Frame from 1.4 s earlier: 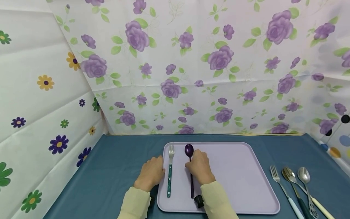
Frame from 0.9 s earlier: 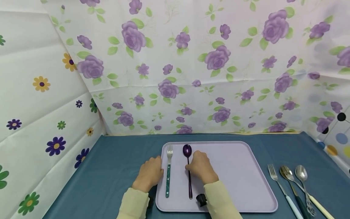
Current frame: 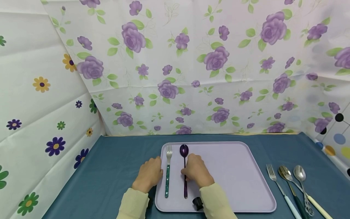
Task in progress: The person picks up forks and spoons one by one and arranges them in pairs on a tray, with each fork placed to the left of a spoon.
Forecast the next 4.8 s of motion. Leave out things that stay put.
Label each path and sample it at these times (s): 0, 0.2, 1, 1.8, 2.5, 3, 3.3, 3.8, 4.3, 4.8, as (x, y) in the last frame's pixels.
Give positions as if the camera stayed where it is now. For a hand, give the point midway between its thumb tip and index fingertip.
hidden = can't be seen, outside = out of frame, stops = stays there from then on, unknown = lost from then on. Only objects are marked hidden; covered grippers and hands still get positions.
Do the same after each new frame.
purple spoon: (185, 170) (183, 170) (179, 171) (177, 171) stops
right hand: (183, 169) (181, 170) (177, 172) (175, 171) (174, 171) (173, 170) (174, 169) (178, 170) (191, 169) (205, 171)

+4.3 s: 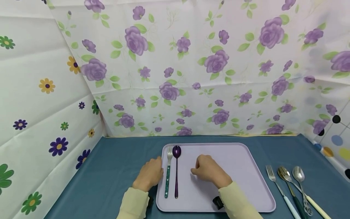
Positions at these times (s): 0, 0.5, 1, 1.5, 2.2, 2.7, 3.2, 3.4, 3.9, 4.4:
fork with light blue handle: (283, 194) (283, 194) (283, 194) (283, 194) (283, 194) (283, 194) (280, 189) (280, 188) (277, 183) (276, 182)
right hand: (192, 170) (205, 171) (221, 173) (235, 173) unknown

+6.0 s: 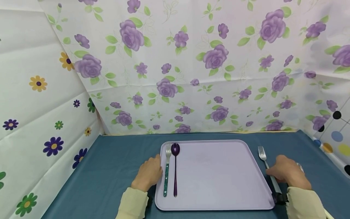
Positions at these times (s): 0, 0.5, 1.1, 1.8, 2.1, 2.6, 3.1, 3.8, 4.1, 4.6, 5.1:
fork with light blue handle: hidden hidden (257, 165) (246, 163) (244, 163) (234, 163) (228, 165) (220, 164) (217, 165) (213, 167) (211, 168)

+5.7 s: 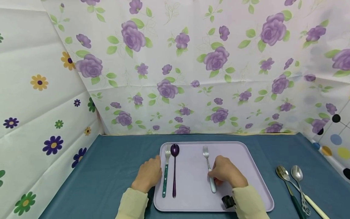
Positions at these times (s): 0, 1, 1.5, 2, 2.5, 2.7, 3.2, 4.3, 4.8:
fork with light blue handle: (209, 169) (201, 171) (198, 171) (196, 172) (198, 171) stops
right hand: (208, 173) (199, 175) (196, 176) (194, 177) (195, 177) (195, 176) (196, 176) (197, 175) (200, 174)

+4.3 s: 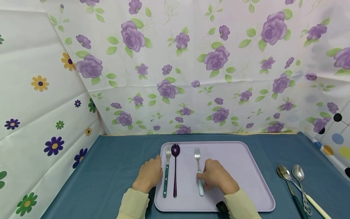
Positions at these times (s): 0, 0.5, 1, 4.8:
right hand: (198, 175) (201, 174) (202, 170) unknown

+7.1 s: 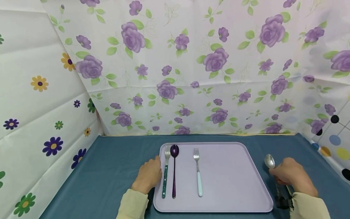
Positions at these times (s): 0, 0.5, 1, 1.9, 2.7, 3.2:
silver spoon with ornate handle: (275, 177) (267, 174) (259, 173) (248, 173) (242, 173) (237, 173)
right hand: (269, 172) (261, 172) (253, 170) (244, 170) (238, 171) (233, 171)

